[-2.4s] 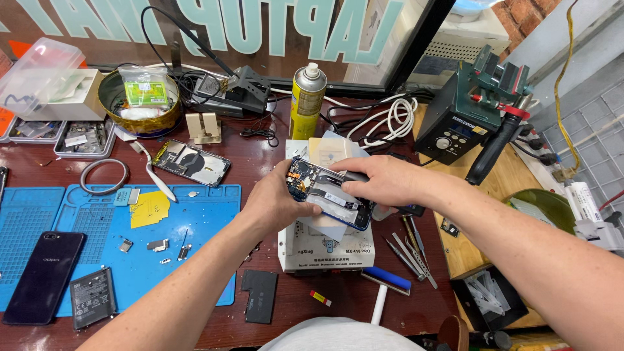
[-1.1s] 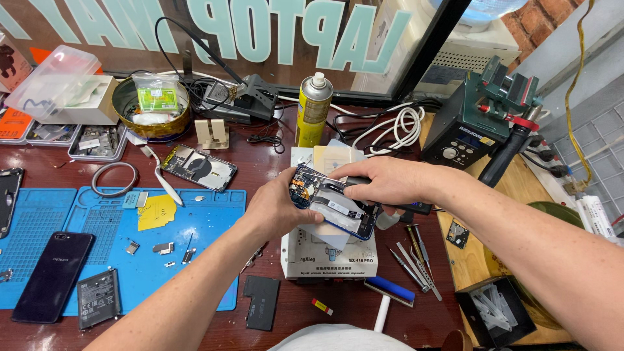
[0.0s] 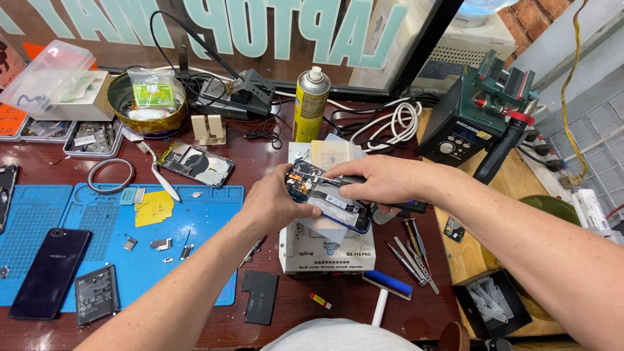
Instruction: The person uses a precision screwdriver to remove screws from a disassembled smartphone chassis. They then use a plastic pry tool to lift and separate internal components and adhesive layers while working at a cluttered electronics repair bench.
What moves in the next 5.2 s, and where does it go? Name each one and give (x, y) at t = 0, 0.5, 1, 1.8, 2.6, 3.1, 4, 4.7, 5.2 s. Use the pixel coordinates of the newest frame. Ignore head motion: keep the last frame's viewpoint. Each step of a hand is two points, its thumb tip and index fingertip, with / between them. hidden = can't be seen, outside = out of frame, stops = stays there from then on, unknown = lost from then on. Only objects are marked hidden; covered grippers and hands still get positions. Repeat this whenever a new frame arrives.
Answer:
black electric precision screwdriver: (377, 193) (377, 192) (378, 192) (377, 195) (375, 198) (375, 198) (402, 199) (356, 237) (359, 248)
left hand: (318, 218)/(287, 165) (318, 217)/(288, 167) (317, 217)/(291, 168) (317, 217)/(291, 171) (317, 216)/(293, 171) (316, 217)/(293, 172) (316, 216)/(283, 156) (257, 234)/(254, 221) (195, 169)/(198, 161)
right hand: (340, 196)/(325, 179) (340, 198)/(323, 180) (340, 198)/(323, 181) (336, 201)/(322, 184) (334, 204)/(318, 188) (334, 205)/(318, 191) (358, 191)/(334, 173) (332, 255)/(304, 223) (337, 260)/(311, 216)

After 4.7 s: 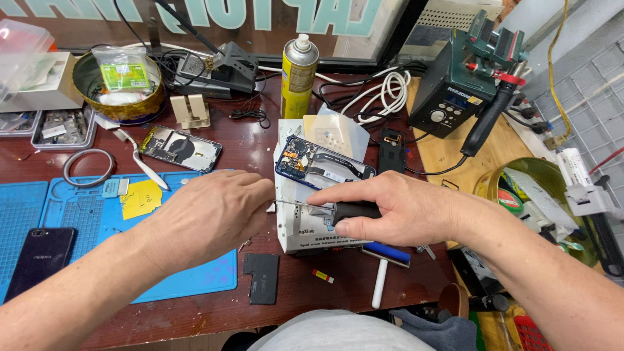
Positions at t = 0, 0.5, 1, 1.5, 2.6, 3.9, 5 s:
black electric precision screwdriver: (369, 212) (376, 222) (371, 271) (369, 275) (347, 277) (360, 265) (289, 275)
left hand: (266, 217)/(261, 204) (191, 154)/(193, 144) (201, 183)/(205, 186) (289, 182)/(295, 191) (288, 181)/(289, 191) (221, 195)/(211, 216) (204, 259)/(212, 255)
right hand: (347, 231)/(313, 201) (353, 236)/(323, 193) (334, 245)/(333, 217) (340, 237)/(335, 223) (321, 230)/(322, 219) (340, 228)/(340, 204) (260, 291)/(239, 256)

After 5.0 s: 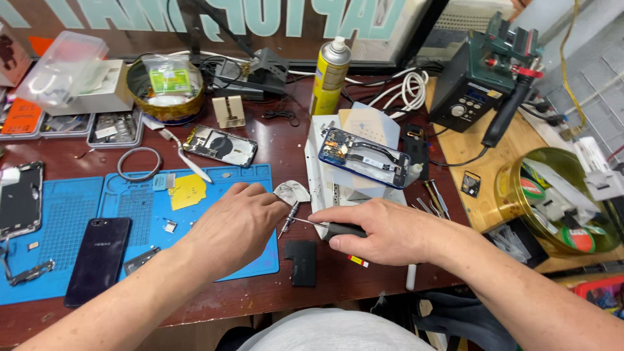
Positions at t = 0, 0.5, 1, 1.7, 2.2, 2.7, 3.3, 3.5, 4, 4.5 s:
black electric precision screwdriver: (356, 232) (385, 203) (337, 186) (396, 161) (382, 160) (422, 138) (460, 104) (466, 135) (475, 163) (476, 168)
black phone back cover: (414, 149) (414, 149) (414, 149) (414, 149) (279, 120) (315, 88) (360, 58) (324, 13) (308, 13) (317, 17)
left hand: (271, 225)/(277, 222) (141, 176)/(139, 175) (144, 254)/(139, 255) (361, 104)/(361, 104) (259, 103)/(253, 107) (314, 79)/(313, 80) (390, 14)/(422, 16) outside outside outside
right hand: (332, 246)/(307, 218) (353, 218)/(323, 192) (309, 194)/(299, 170) (377, 125)/(378, 130) (353, 138)/(354, 123) (397, 107)/(405, 89) (436, 74)/(442, 42) (452, 101)/(434, 61) (451, 136)/(419, 87) (455, 137)/(427, 90)

